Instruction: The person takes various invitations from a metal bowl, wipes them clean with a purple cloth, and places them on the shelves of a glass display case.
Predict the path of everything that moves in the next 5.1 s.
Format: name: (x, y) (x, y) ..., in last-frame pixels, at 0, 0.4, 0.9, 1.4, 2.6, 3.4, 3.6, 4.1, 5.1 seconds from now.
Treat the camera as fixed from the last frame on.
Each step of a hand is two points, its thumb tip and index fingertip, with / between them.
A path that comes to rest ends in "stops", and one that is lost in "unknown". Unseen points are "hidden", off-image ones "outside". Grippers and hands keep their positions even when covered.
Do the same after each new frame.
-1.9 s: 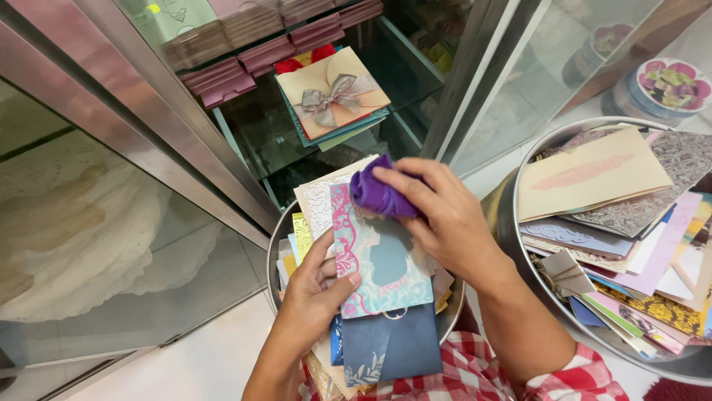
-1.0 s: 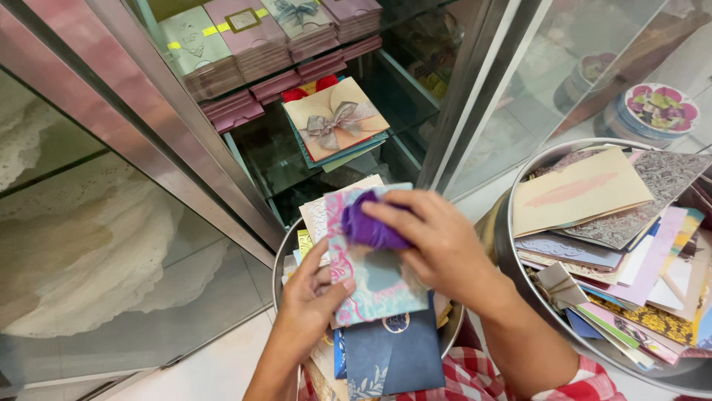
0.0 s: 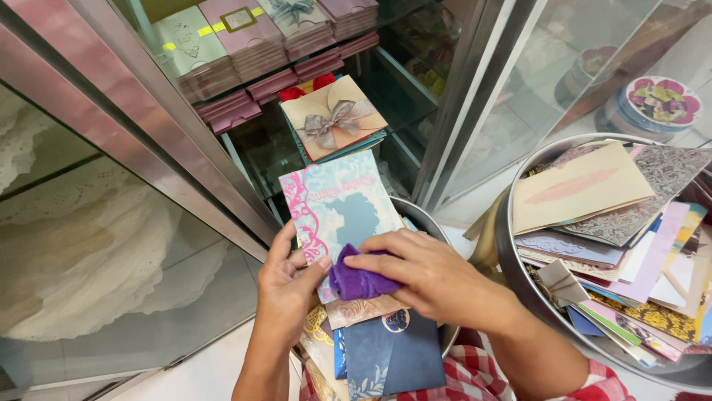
purple cloth: (362, 276) (409, 189) (392, 130) (386, 134) (402, 158) (412, 242) (415, 243) (381, 236) (368, 220)
blue and pink patterned invitation: (344, 223) (356, 211) (330, 119) stops
cream lace-embossed invitation: (365, 309) (365, 309) (365, 309) (365, 309) (365, 309) (338, 259) (341, 261) (345, 258) (371, 283)
left hand: (332, 265)/(307, 223) (338, 241)/(318, 198) (320, 140)/(299, 127) (319, 130)/(293, 122) (298, 166)/(284, 150) (337, 301)/(305, 255) (333, 302)/(300, 254) (320, 295)/(318, 266) (343, 293)/(339, 257)
right hand: (386, 286)/(349, 264) (405, 209)/(400, 168) (385, 137)/(392, 106) (375, 136)/(380, 116) (391, 167)/(401, 131) (410, 248)/(412, 213) (411, 249)/(413, 216) (387, 259)/(377, 228) (390, 237)/(367, 208)

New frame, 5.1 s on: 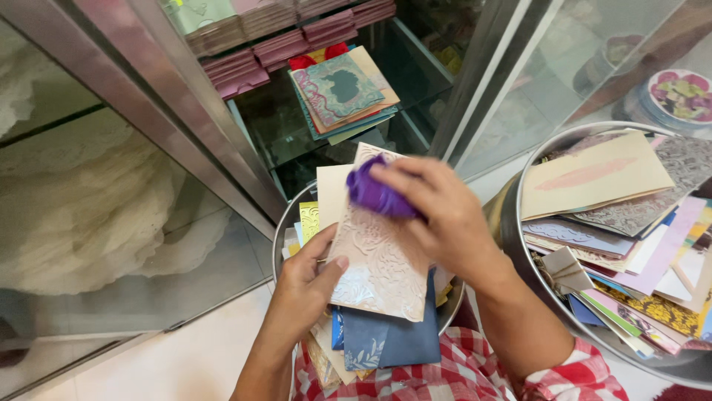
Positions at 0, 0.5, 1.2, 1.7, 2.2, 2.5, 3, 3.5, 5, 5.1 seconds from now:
purple cloth: (378, 190) (381, 186) (395, 221) (391, 261) (389, 233) (408, 217) (439, 140) (421, 113) (416, 124) (420, 123)
cream lace-embossed invitation: (384, 243) (397, 234) (382, 209) (380, 200) (387, 198) (365, 179) (333, 105) (340, 84) (349, 82) (351, 85)
left hand: (347, 264)/(346, 229) (354, 260)/(356, 229) (339, 250)/(336, 218) (340, 242)/(338, 209) (345, 239)/(343, 207) (331, 222)/(325, 189) (312, 145)/(295, 126) (327, 111)/(303, 99) (351, 113)/(327, 89) (350, 117)/(330, 101)
right hand: (399, 209)/(379, 177) (406, 202)/(379, 169) (425, 244)/(392, 210) (413, 271)/(379, 248) (416, 251)/(383, 218) (423, 235)/(397, 206) (430, 151)/(442, 112) (412, 112)/(423, 85) (414, 106)/(416, 108) (418, 105)/(424, 96)

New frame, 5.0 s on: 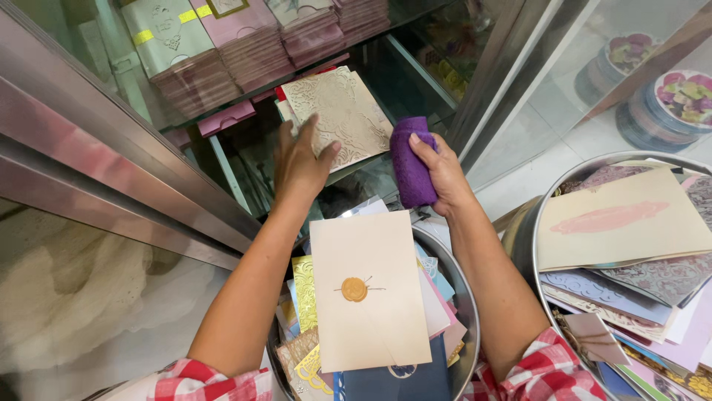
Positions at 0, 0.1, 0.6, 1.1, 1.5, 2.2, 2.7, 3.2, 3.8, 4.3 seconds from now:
purple cloth: (413, 160) (418, 160) (400, 186) (398, 182) (397, 172) (385, 177) (398, 173) (394, 167) (384, 75) (379, 33)
cream lace-embossed invitation: (337, 117) (339, 118) (338, 119) (338, 117) (339, 113) (339, 110) (356, 86) (345, 75) outside outside
stack of assorted invitations: (337, 125) (337, 125) (338, 125) (339, 122) (342, 116) (342, 111) (357, 89) (343, 78) outside outside
left hand: (341, 151)/(313, 124) (340, 153)/(317, 134) (336, 158)/(317, 142) (338, 159)/(321, 143) (342, 156)/(324, 139) (344, 157)/(325, 137) (339, 133)/(321, 105) (323, 103)/(302, 82) (306, 111)/(288, 91) (307, 141)/(304, 123)
right hand: (410, 143)/(412, 141) (414, 142)/(421, 129) (390, 159)/(386, 158) (384, 142)/(378, 152) (376, 123)/(369, 142) (356, 133)/(364, 134) (389, 128)/(389, 131) (378, 117)/(378, 114) (368, 14)/(366, 27) outside

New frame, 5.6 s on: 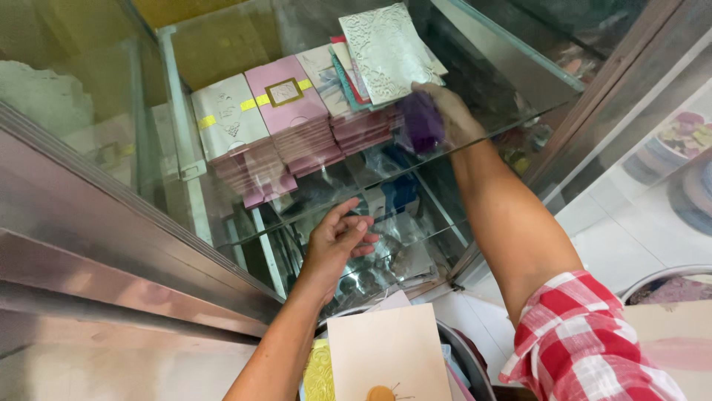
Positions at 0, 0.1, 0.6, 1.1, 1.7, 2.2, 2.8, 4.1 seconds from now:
purple cloth: (421, 121) (420, 123) (414, 119) (421, 119) (425, 117) (423, 117) (418, 118) (471, 257)
stack of assorted invitations: (384, 59) (378, 60) (387, 56) (392, 59) (392, 59) (388, 62) (384, 61) (399, 129)
left hand: (363, 229)/(356, 207) (363, 229)/(355, 208) (363, 230)/(358, 207) (364, 232)/(359, 208) (366, 235)/(361, 210) (368, 236)/(364, 211) (368, 236)/(365, 212) (467, 301)/(448, 244)
right hand: (405, 85)/(412, 95) (402, 87)/(410, 98) (419, 79)/(432, 91) (427, 78)/(447, 68) (453, 54)/(436, 69) (431, 66)/(424, 74) (414, 68)/(413, 78) (482, 234)/(494, 196)

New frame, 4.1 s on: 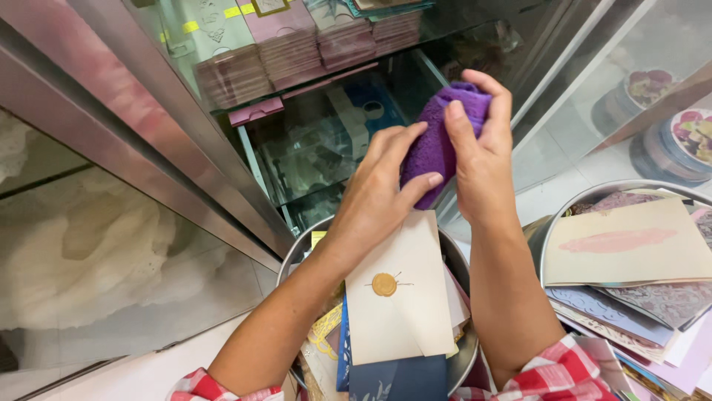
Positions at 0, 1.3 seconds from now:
purple cloth: (443, 139) (503, 249)
left hand: (437, 181)/(425, 132) (374, 250)/(364, 196)
right hand: (454, 110)/(467, 83) (497, 266)/(507, 234)

